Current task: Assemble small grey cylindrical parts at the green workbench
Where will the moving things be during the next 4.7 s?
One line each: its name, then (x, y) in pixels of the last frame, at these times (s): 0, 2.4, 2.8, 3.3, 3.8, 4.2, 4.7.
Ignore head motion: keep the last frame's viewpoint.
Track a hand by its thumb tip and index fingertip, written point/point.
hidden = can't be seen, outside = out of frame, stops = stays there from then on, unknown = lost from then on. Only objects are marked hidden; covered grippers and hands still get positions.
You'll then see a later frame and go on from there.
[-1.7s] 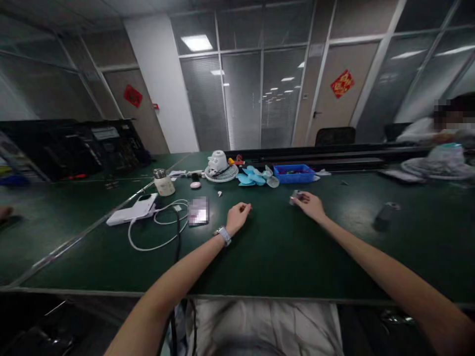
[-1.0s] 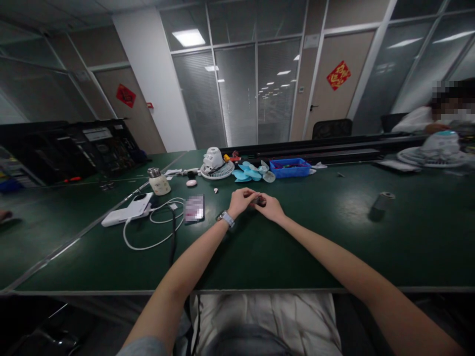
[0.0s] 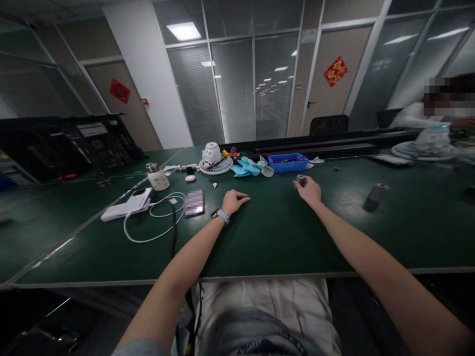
small grey metal cylinder: (301, 181) (313, 180) (285, 188) (261, 193) (267, 191) (314, 182) (312, 184)
small dark screw: hidden hidden hidden hidden (254, 199) (248, 202) (244, 204)
left hand: (250, 198)/(248, 196) (240, 173)/(224, 145) (266, 190)/(262, 180) (260, 184)/(259, 185) (251, 199)/(250, 196) (240, 191)/(242, 199) (237, 194)/(240, 200)
right hand: (294, 182)/(301, 178) (307, 180)/(312, 173) (282, 192)/(284, 186) (257, 200)/(259, 193) (264, 194)/(267, 188) (307, 182)/(314, 180) (247, 203)/(245, 197)

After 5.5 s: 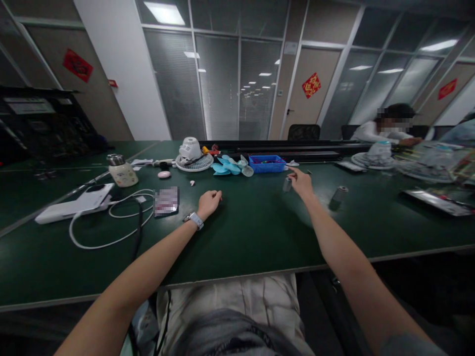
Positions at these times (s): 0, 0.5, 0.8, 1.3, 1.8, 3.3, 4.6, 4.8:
small grey metal cylinder: (287, 184) (287, 184) (287, 184) (236, 196) (233, 195) hidden (236, 196) (235, 198)
left hand: (220, 192)/(220, 202) (221, 192)/(221, 203) (221, 192)/(222, 202) (236, 192)/(236, 188) (229, 190)/(228, 191) (214, 191)/(215, 199) (233, 193)/(233, 188) (236, 190)/(235, 190)
right hand: (292, 176)/(288, 167) (288, 177)/(286, 169) (281, 186)/(288, 181) (230, 202)/(231, 194) (228, 203)/(230, 194) (273, 177)/(270, 174) (230, 202)/(232, 194) (228, 203)/(232, 197)

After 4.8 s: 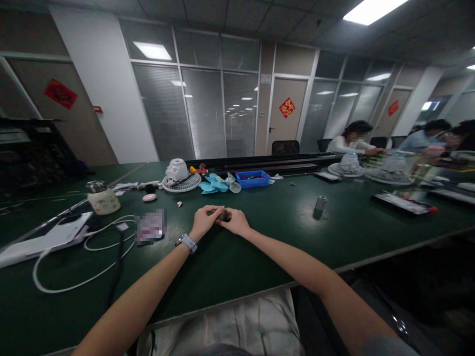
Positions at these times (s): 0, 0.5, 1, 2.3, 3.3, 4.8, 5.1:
small grey metal cylinder: (223, 216) (229, 210) (271, 196) (270, 199) (223, 217) (268, 201) (268, 201)
small dark screw: hidden hidden (214, 221) hidden hidden (209, 222) (234, 210)
left hand: (224, 208)/(223, 208) (217, 219)/(217, 218) (210, 210)/(212, 209) (203, 213)/(208, 211) (222, 210)/(223, 209) (199, 207)/(201, 209) (202, 208)/(202, 210)
right hand: (217, 222)/(221, 215) (224, 214)/(228, 206) (265, 199)/(274, 191) (271, 192)/(271, 193) (217, 223)/(221, 217) (210, 223)/(207, 222) (257, 188)/(255, 185)

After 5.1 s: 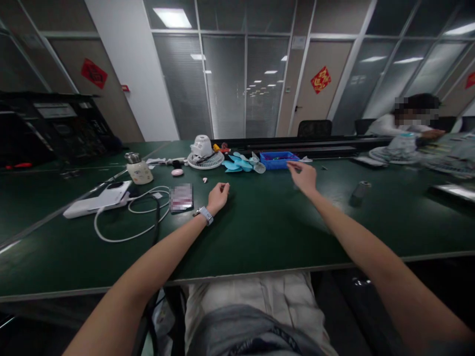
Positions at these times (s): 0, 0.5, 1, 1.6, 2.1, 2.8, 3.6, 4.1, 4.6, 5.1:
small grey metal cylinder: (298, 183) (298, 183) (298, 183) (265, 187) (251, 192) (275, 179) (295, 183) stops
small dark screw: (261, 189) (299, 174) hidden hidden hidden hidden (238, 197) hidden hidden hidden
left hand: (228, 185)/(228, 188) (231, 186)/(230, 189) (232, 187)/(231, 190) (240, 188)/(237, 186) (251, 186)/(250, 185) (238, 191)/(236, 191) (228, 184)/(229, 195) (225, 187)/(227, 195) (228, 187)/(229, 197) (230, 186)/(230, 196)
right hand: (289, 167)/(286, 164) (302, 173)/(300, 172) (300, 176)/(299, 175) (261, 191)/(263, 185) (247, 198)/(245, 192) (269, 183)/(272, 179) (238, 199)/(238, 193) (286, 174)/(282, 172) (298, 174)/(294, 173) (291, 185)/(296, 175)

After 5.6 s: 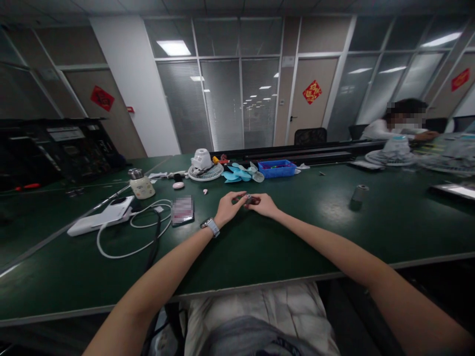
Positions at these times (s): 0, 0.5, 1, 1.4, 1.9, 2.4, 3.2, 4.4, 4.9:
small grey metal cylinder: (249, 200) (247, 201) (281, 185) (295, 188) (295, 188) (295, 188) (295, 188) (246, 200) (248, 200)
small dark screw: hidden (246, 191) (241, 198) (237, 204) (235, 207) hidden hidden hidden hidden
left hand: (245, 197)/(246, 193) (244, 190)/(243, 190) (239, 205)/(238, 204) (235, 199)/(235, 200) (228, 194)/(228, 196) (229, 195)/(228, 197) (262, 224)/(264, 225) (247, 195)/(247, 194) (238, 199)/(237, 199)
right hand: (245, 207)/(244, 199) (245, 207)/(245, 202) (277, 189)/(279, 187) (289, 192)/(300, 182) (237, 211)/(232, 208) (289, 178)/(284, 171) (297, 181)/(292, 176) (243, 207)/(243, 196) (245, 205)/(247, 196)

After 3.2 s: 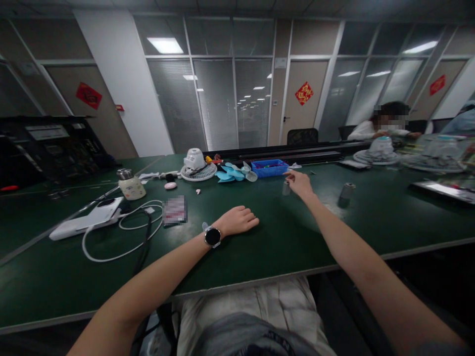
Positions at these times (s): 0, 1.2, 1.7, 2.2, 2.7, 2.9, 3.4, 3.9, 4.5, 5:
small grey metal cylinder: (286, 187) (239, 199) (241, 199) (285, 186) (284, 188) (284, 188) (284, 188) (284, 188) (284, 187) (239, 200)
small dark screw: hidden hidden hidden (231, 202) (229, 206) (231, 206) (286, 179) (284, 179) hidden hidden
left hand: (254, 222)/(256, 223) (240, 194)/(240, 193) (231, 198)/(230, 198) (230, 200)/(229, 198) (224, 198)/(224, 198) (225, 199)/(225, 198) (226, 199)/(225, 198) (226, 200)/(225, 198) (226, 200)/(226, 198) (238, 194)/(237, 194)
right hand: (289, 179)/(284, 175) (236, 206)/(236, 195) (238, 204)/(240, 195) (281, 190)/(286, 184) (233, 210)/(227, 206) (236, 208)/(230, 207) (288, 181)/(284, 173) (287, 181)/(282, 176) (276, 191)/(282, 185) (231, 207)/(234, 201)

